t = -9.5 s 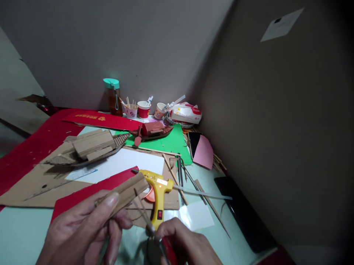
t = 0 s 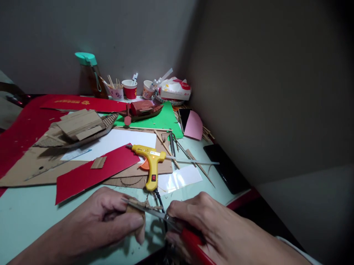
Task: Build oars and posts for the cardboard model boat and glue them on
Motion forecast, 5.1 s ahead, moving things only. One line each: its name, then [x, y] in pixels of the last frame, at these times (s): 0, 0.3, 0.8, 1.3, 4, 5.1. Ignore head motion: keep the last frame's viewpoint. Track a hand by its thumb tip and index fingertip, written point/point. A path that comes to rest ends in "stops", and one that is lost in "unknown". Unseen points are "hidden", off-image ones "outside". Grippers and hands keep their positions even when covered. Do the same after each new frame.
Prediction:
red-handled scissors: [173, 223] [174, 229] [165, 221] [167, 215] [164, 224] [158, 219]
brown cardboard strip: [136, 215] [133, 222] [126, 192] [127, 199] [133, 211] hidden
left hand: [148, 213]/[141, 240] [141, 226]/[129, 254] [134, 188]/[131, 191] [141, 194]/[135, 200] [142, 205]/[129, 232] unknown
right hand: [176, 237]/[175, 240] [186, 244]/[185, 249] [155, 239]/[165, 234] outside/[167, 230] [152, 253]/[157, 240] [137, 254]/[144, 231]

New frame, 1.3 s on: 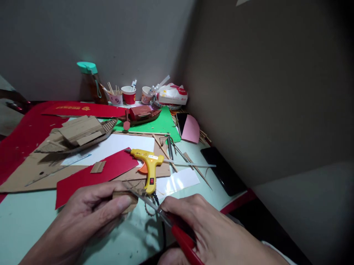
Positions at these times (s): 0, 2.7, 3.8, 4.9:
red-handled scissors: [165, 216] [162, 226] [156, 221] [166, 229]
brown cardboard strip: [126, 201] [132, 213] hidden [129, 217]
left hand: [139, 195]/[134, 202] [141, 207]/[128, 233] unknown
right hand: outside/[165, 232] [150, 254]/[155, 242] [135, 255]/[142, 233] [165, 247]/[171, 254]

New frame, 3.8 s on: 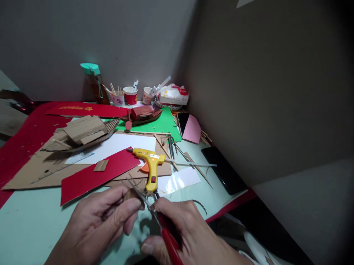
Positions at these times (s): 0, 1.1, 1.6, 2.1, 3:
red-handled scissors: [158, 218] [167, 226] [184, 206] [200, 188] [162, 203]
brown cardboard strip: hidden [132, 212] [137, 193] [140, 179] [144, 184]
right hand: [138, 250]/[144, 229] [167, 243]/[173, 250] unknown

